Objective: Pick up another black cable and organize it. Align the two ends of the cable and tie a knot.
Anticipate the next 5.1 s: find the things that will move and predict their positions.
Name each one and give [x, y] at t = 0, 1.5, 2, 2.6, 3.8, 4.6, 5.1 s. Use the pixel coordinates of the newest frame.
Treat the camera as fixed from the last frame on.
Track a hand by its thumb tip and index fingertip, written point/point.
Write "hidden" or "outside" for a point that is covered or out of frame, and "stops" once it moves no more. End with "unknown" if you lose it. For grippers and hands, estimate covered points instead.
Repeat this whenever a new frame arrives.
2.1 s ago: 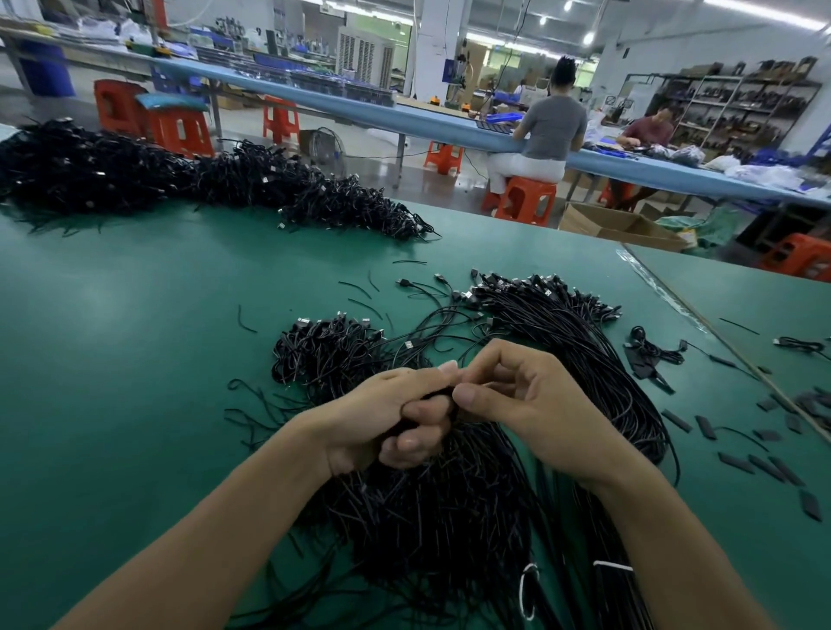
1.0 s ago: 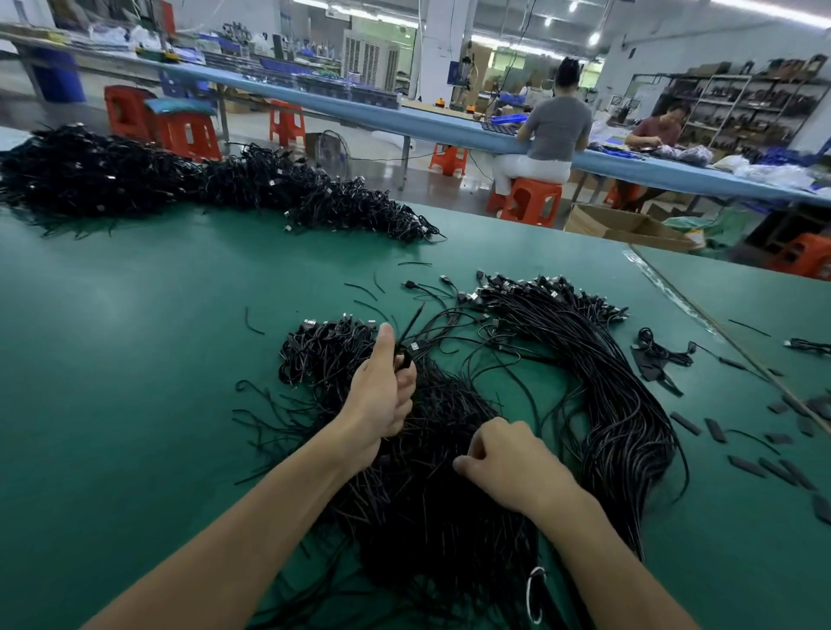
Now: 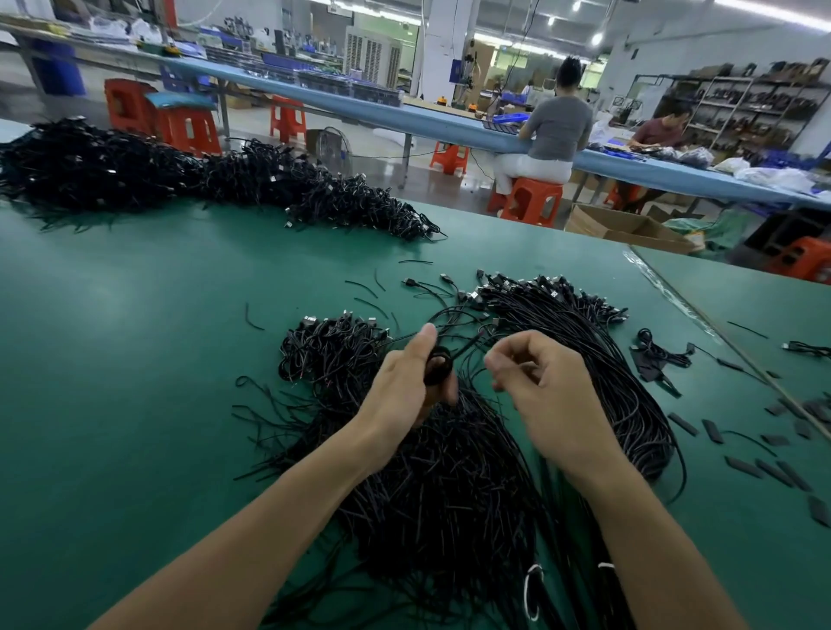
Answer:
black USB cable: [438, 366] [425, 438] [445, 437] [453, 441] [479, 349] [469, 366] [454, 386]
left hand: [428, 322]/[457, 400] [446, 397]/[440, 422] [476, 483]/[468, 456] [463, 473]/[468, 458] [463, 355]/[466, 348] [479, 389]/[443, 364] [451, 341]/[461, 345]
right hand: [485, 356]/[487, 363] [452, 422]/[437, 418] [437, 413]/[438, 406] [440, 410]/[449, 407] [480, 357]/[471, 361] [479, 368]/[475, 373] [462, 383]/[456, 394]

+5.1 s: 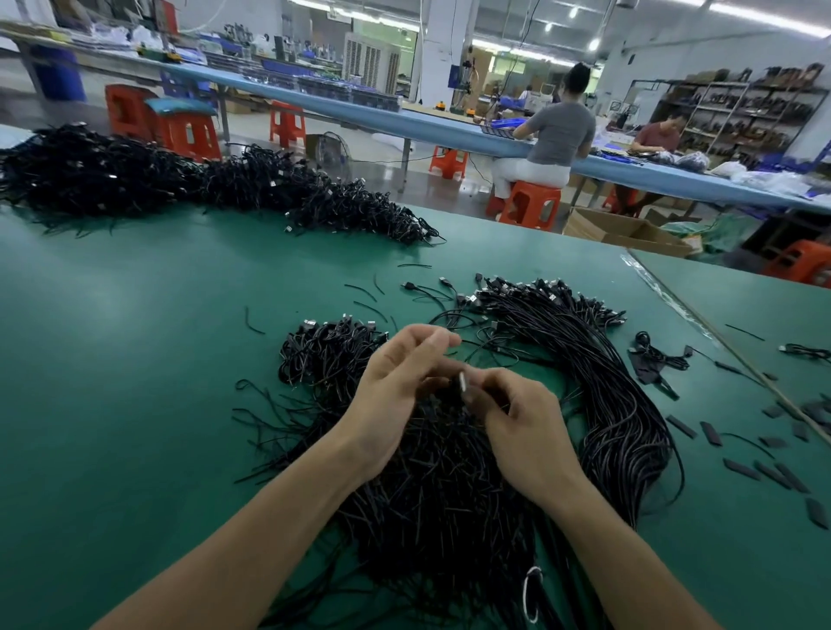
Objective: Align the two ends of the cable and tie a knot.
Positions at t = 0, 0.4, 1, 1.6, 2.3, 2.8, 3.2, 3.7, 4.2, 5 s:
black USB cable: [452, 388] [467, 367] [460, 385] [347, 333] hidden hidden hidden hidden hidden hidden
black USB cable: hidden hidden hidden hidden [555, 407] [496, 366] [439, 406] [436, 336] [475, 369] [430, 409]
left hand: [449, 343]/[459, 348] [469, 388]/[453, 386] [458, 407]/[465, 378] [357, 337]/[354, 329] [389, 355]/[391, 351] [492, 394]/[485, 345] [420, 308]/[435, 312] [420, 296]/[414, 319] [462, 368]/[436, 385] [408, 313]/[439, 338]
right hand: [461, 385]/[455, 396] [476, 370]/[468, 375] [453, 408]/[443, 421] [533, 437]/[538, 430] [533, 426]/[535, 436] [510, 355]/[516, 381] [468, 389]/[471, 414] [541, 414]/[543, 437] [536, 353]/[520, 375] [456, 402]/[441, 429]

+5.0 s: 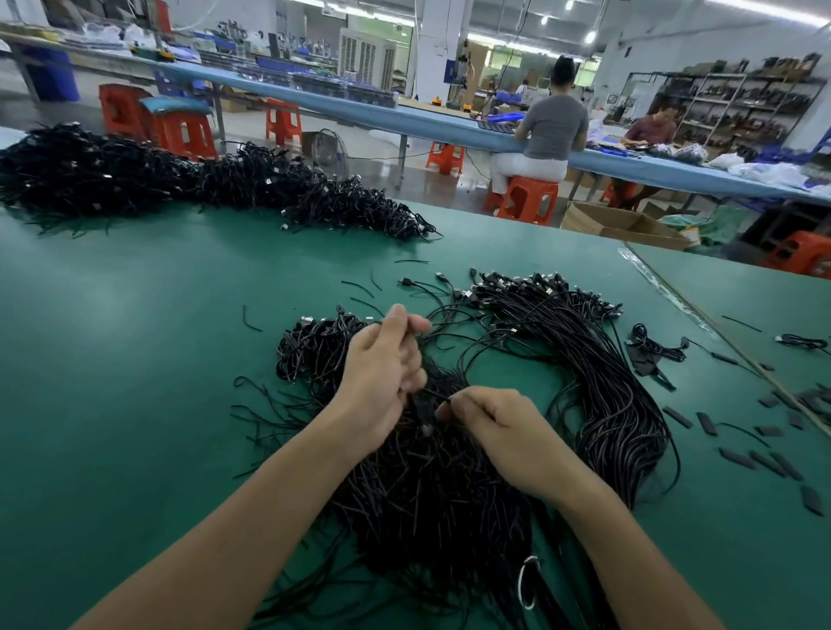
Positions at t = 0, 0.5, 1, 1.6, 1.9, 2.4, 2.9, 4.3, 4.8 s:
black USB cable: [426, 403] [441, 386] [420, 359] [419, 367] [440, 405] [408, 437] [436, 417] [437, 393] [422, 371]
left hand: [403, 308]/[433, 332] [457, 343]/[434, 410] [438, 343]/[460, 375] [421, 288]/[465, 305] [461, 364]/[450, 419] [463, 372]/[413, 421] [451, 349]/[487, 426] [438, 352]/[461, 380] [401, 324]/[445, 357]
right hand: [452, 396]/[437, 422] [469, 348]/[469, 379] [440, 403]/[447, 420] [429, 387]/[431, 431] [442, 408]/[451, 433] [448, 399]/[460, 399] [442, 373]/[455, 380] [456, 381]/[438, 373] [440, 381]/[436, 387]

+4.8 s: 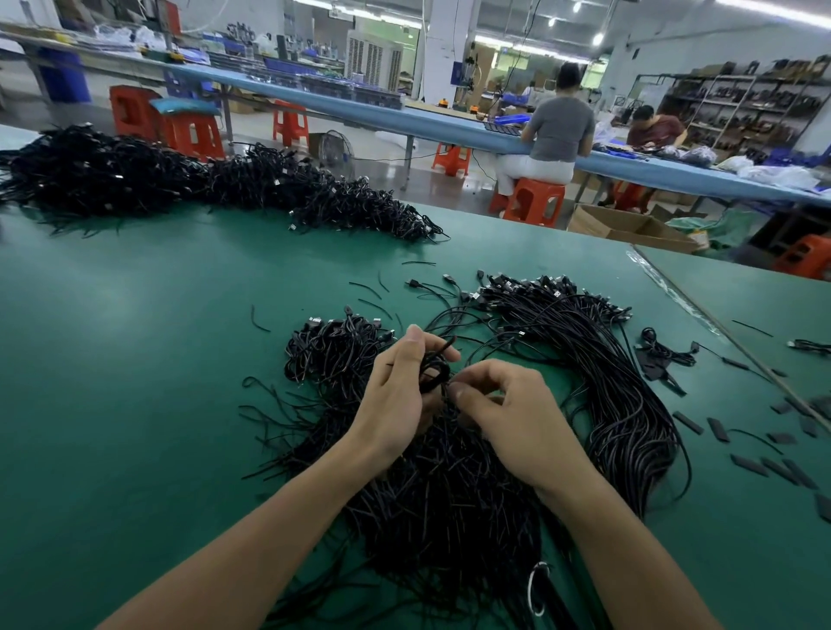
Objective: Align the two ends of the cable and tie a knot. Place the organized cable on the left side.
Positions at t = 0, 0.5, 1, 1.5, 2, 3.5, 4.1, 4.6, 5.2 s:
black USB cable: [432, 374] [429, 380] [430, 388] [437, 406] [438, 440] [439, 357] [458, 362] [428, 394] [450, 366]
left hand: [412, 326]/[455, 360] [414, 332]/[428, 399] [433, 347]/[425, 402] [458, 351]/[430, 418] [468, 483]/[471, 456] [416, 347]/[448, 332] [469, 384]/[439, 374] [448, 338]/[447, 351] [426, 369]/[445, 348]
right hand: [450, 384]/[446, 390] [444, 378]/[435, 384] [439, 407]/[434, 410] [433, 407]/[434, 411] [423, 422]/[428, 416] [447, 369]/[449, 391] [464, 368]/[457, 381] [446, 372]/[444, 392] [452, 374]/[445, 393]

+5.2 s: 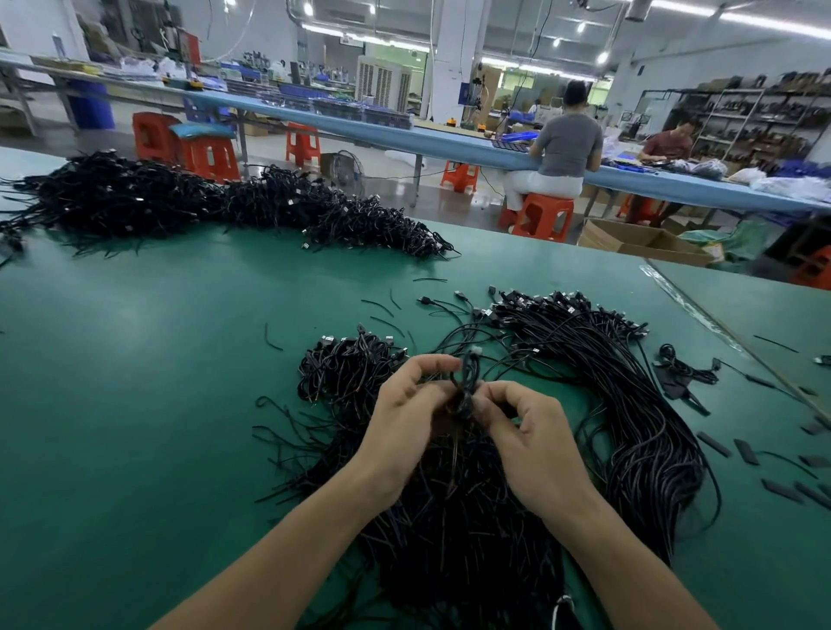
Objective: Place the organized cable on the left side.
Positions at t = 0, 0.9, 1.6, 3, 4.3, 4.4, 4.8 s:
black USB cable: [466, 387] [420, 355] [364, 358] hidden hidden hidden hidden
black USB cable: hidden hidden [558, 414] [473, 389] [478, 414] [474, 421] [439, 398]
left hand: [441, 390]/[461, 368] [426, 379]/[415, 336] [366, 374]/[378, 356] [473, 369]/[465, 374] [488, 386]/[475, 444] [488, 375]/[482, 460] [447, 331]/[488, 347]
right hand: [469, 395]/[462, 416] [517, 427]/[509, 435] [562, 434]/[563, 451] [480, 394]/[481, 415] [475, 418]/[482, 425] [478, 406]/[488, 411] [452, 433]/[453, 466]

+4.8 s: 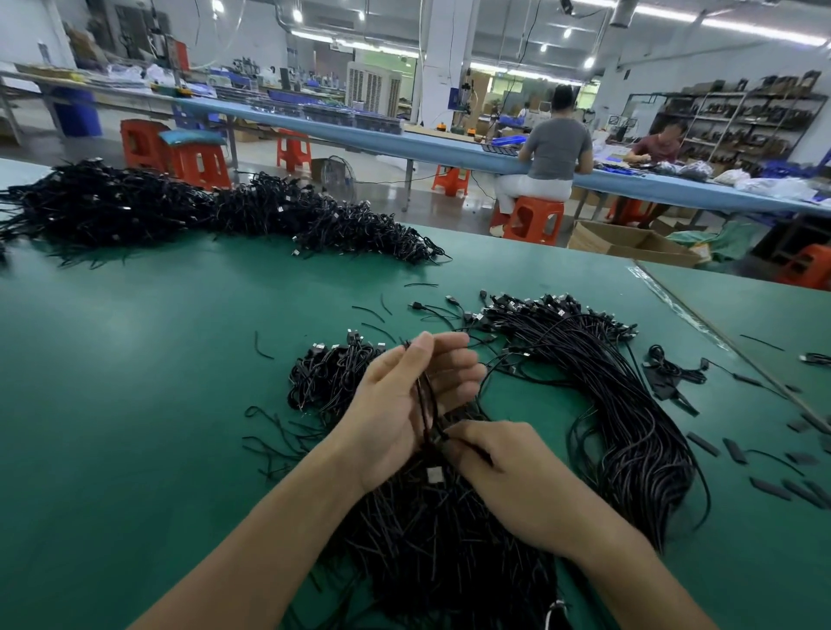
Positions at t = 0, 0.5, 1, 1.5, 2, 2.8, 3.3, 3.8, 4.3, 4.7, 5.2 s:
black USB cable: [427, 405] [442, 401] [451, 427] [434, 466] [450, 446] [405, 405] [416, 410] [425, 406] [435, 400] [432, 405] [438, 453]
left hand: [434, 339]/[475, 354] [458, 361]/[431, 425] [461, 380]/[474, 430] [475, 405]/[433, 462] [460, 375]/[479, 466] [405, 366]/[419, 420] [415, 381]/[438, 432] [414, 352]/[467, 377] [416, 349]/[469, 390] [431, 370]/[433, 426] [459, 373]/[444, 454]
right hand: [441, 441]/[442, 474] [471, 386]/[463, 413] [446, 440]/[453, 462] [456, 435]/[473, 435] [448, 409]/[457, 413] [414, 460]/[446, 469] [466, 410]/[464, 423] [446, 415]/[436, 412] [446, 416]/[436, 419] [450, 440]/[435, 441] [441, 433]/[436, 442]

